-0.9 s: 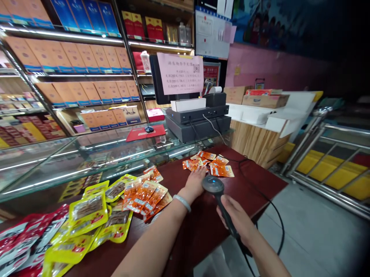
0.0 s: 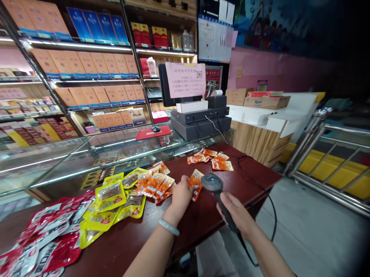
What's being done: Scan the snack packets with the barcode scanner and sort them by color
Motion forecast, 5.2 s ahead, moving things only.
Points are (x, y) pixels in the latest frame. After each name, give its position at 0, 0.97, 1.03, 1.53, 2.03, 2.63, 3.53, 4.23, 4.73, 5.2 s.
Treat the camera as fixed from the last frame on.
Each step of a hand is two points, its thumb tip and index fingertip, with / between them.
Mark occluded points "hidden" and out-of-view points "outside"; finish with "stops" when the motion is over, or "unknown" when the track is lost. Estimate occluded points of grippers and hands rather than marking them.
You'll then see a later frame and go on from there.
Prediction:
handheld barcode scanner: (219, 196) (191, 184) (195, 183) (215, 184) (208, 193) (183, 198) (240, 189) (220, 198) (172, 212) (178, 212)
orange snack packet: (196, 183) (146, 185) (146, 185) (146, 185) (146, 185) hidden hidden hidden hidden hidden
orange snack packet: (195, 159) (195, 159) (195, 159) (200, 156) (188, 168) (166, 187) (153, 184) (153, 184) hidden hidden
orange snack packet: (222, 165) (222, 165) (222, 165) (222, 165) (222, 165) (222, 165) (224, 163) (197, 182) (155, 198) (145, 203)
left hand: (195, 185)/(189, 181) (168, 167)/(163, 162) (177, 164)/(173, 160) (197, 161)/(195, 161) unknown
right hand: (220, 192)/(218, 202) (192, 181)/(193, 190) (197, 180)/(196, 189) (215, 181)/(213, 188) (210, 189)/(209, 201) (185, 192)/(185, 201) (242, 184)/(240, 195) (223, 194)/(219, 204) (174, 209)/(175, 218) (179, 210)/(178, 217)

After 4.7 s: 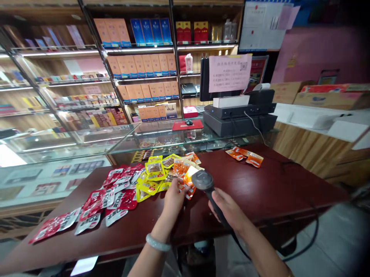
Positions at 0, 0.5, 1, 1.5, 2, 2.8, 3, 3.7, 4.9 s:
handheld barcode scanner: (209, 194) (214, 195) (260, 182) (275, 186) (275, 204) (221, 194) (217, 187) (265, 182) (256, 200)
orange snack packet: (190, 180) (182, 182) stops
orange snack packet: (254, 160) (254, 160) (254, 160) (252, 163) (241, 179) (188, 170) (185, 171) (181, 182) (181, 182)
orange snack packet: (235, 155) (235, 155) (235, 155) (235, 155) (235, 155) (235, 155) (235, 155) (235, 152) (226, 180)
left hand: (188, 187)/(183, 184) (183, 187)/(176, 176) (238, 166)/(239, 161) (254, 172)/(256, 172) (239, 183)/(232, 174) (190, 176)/(182, 171) (183, 173)/(175, 166) (245, 164)/(241, 154) (224, 179)/(221, 174)
right hand: (212, 191)/(210, 200) (216, 193)/(212, 200) (264, 176)/(257, 184) (279, 182)/(271, 187) (281, 201)/(268, 204) (224, 191)/(220, 199) (219, 184)/(217, 194) (268, 177)/(263, 186) (261, 194)/(252, 200)

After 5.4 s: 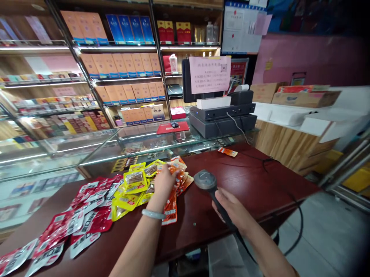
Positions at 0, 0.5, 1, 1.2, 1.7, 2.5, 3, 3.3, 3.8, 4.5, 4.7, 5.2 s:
handheld barcode scanner: (213, 194) (233, 186) (250, 181) (251, 181) (249, 208) (201, 219) (240, 190) (249, 180) (249, 184) (206, 188) (221, 190) (228, 194)
orange snack packet: (228, 152) (228, 152) (230, 151) (228, 155) (218, 171) (180, 193) (214, 176) (224, 169) (233, 163) stops
orange snack packet: hidden hidden hidden hidden hidden hidden hidden hidden hidden (169, 173) (191, 164) (212, 175)
left hand: (177, 171)/(170, 168) (207, 164)/(202, 155) (228, 152)/(228, 150) (224, 155)/(226, 154) (216, 179)/(209, 169) (180, 199)/(176, 194) (212, 180)/(209, 176) (223, 172)/(220, 169) (226, 169)/(221, 159) (171, 176)/(162, 171) (189, 167)/(184, 164) (212, 178)/(204, 176)
right hand: (216, 190)/(214, 199) (236, 181)/(231, 188) (253, 175)/(246, 182) (254, 177)/(248, 186) (253, 204)/(247, 213) (204, 215)/(205, 228) (242, 187)/(239, 197) (253, 175)/(244, 180) (250, 179)/(247, 187) (206, 186)/(207, 194) (220, 188)/(218, 195) (229, 191)/(226, 199)

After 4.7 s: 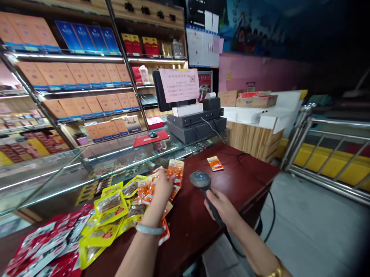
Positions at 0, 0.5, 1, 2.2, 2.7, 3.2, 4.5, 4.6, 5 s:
handheld barcode scanner: (207, 192) (214, 194) (217, 198) (178, 181) (194, 166) (215, 164) (199, 170) (202, 170) (214, 156)
orange snack packet: (175, 173) (197, 179) (205, 174) (199, 151) (199, 151) hidden hidden hidden hidden
orange snack packet: hidden hidden hidden (142, 175) (172, 167) hidden (205, 146) (205, 146) hidden
orange snack packet: hidden hidden hidden hidden hidden hidden (144, 167) (146, 167) (200, 154)
left hand: (173, 177)/(168, 174) (198, 182)/(190, 182) (209, 188)/(201, 172) (161, 196)/(154, 192) (177, 183)/(173, 186) unknown
right hand: (206, 190)/(205, 197) (214, 191)/(213, 199) (218, 195)/(216, 202) (176, 175)/(182, 192) (194, 162)/(202, 178) (214, 158)/(218, 173) (198, 165)/(204, 180) (200, 165)/(206, 179) (214, 152)/(215, 165)

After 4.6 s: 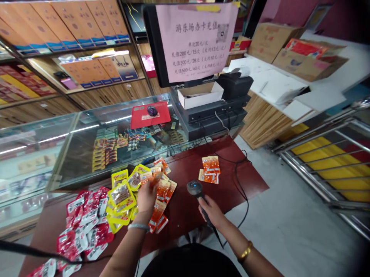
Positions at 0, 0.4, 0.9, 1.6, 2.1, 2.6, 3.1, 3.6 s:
handheld barcode scanner: (199, 197) (214, 185) (215, 183) (185, 204) (198, 190) (211, 188) (203, 187) (209, 182)
orange snack packet: (147, 181) (201, 174) (206, 173) (200, 171) hidden hidden hidden hidden
orange snack packet: (157, 215) (157, 215) (157, 215) (157, 215) (186, 180) (201, 167) (198, 168) hidden
left hand: (158, 185)/(158, 183) (204, 177)/(200, 175) (197, 180)/(195, 175) (154, 221)/(149, 215) (185, 187)/(184, 186) (198, 182)/(196, 174) (166, 199)/(158, 192) (166, 192)/(152, 181)
right hand: (199, 197)/(201, 203) (216, 186)/(213, 191) (216, 183)/(215, 189) (183, 204)/(188, 209) (198, 191)/(198, 196) (213, 187)/(212, 192) (202, 187)/(204, 195) (209, 181)/(209, 187)

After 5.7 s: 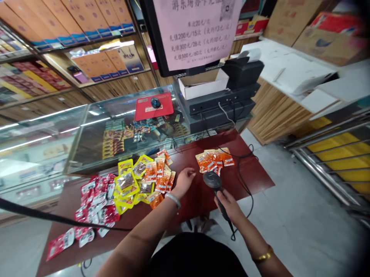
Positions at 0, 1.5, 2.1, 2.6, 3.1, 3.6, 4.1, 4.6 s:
handheld barcode scanner: (216, 189) (219, 187) (200, 191) (211, 182) (219, 182) (184, 198) (191, 194) (219, 180)
orange snack packet: (164, 181) (202, 162) (200, 162) hidden hidden hidden hidden hidden
orange snack packet: (170, 182) (170, 182) (175, 180) (198, 171) (199, 163) (199, 163) (199, 163) hidden
orange snack packet: (156, 200) (156, 200) (156, 200) (156, 200) (156, 200) (154, 203) (175, 183) (199, 162)
left hand: (189, 177)/(188, 174) (203, 175)/(199, 167) (171, 188)/(168, 183) (198, 177)/(193, 175) unknown
right hand: (216, 191)/(216, 196) (219, 188)/(217, 192) (200, 193)/(202, 199) (212, 185)/(211, 188) (220, 184)/(221, 191) (184, 200)/(188, 205) (191, 196)/(193, 200) (219, 181)/(220, 188)

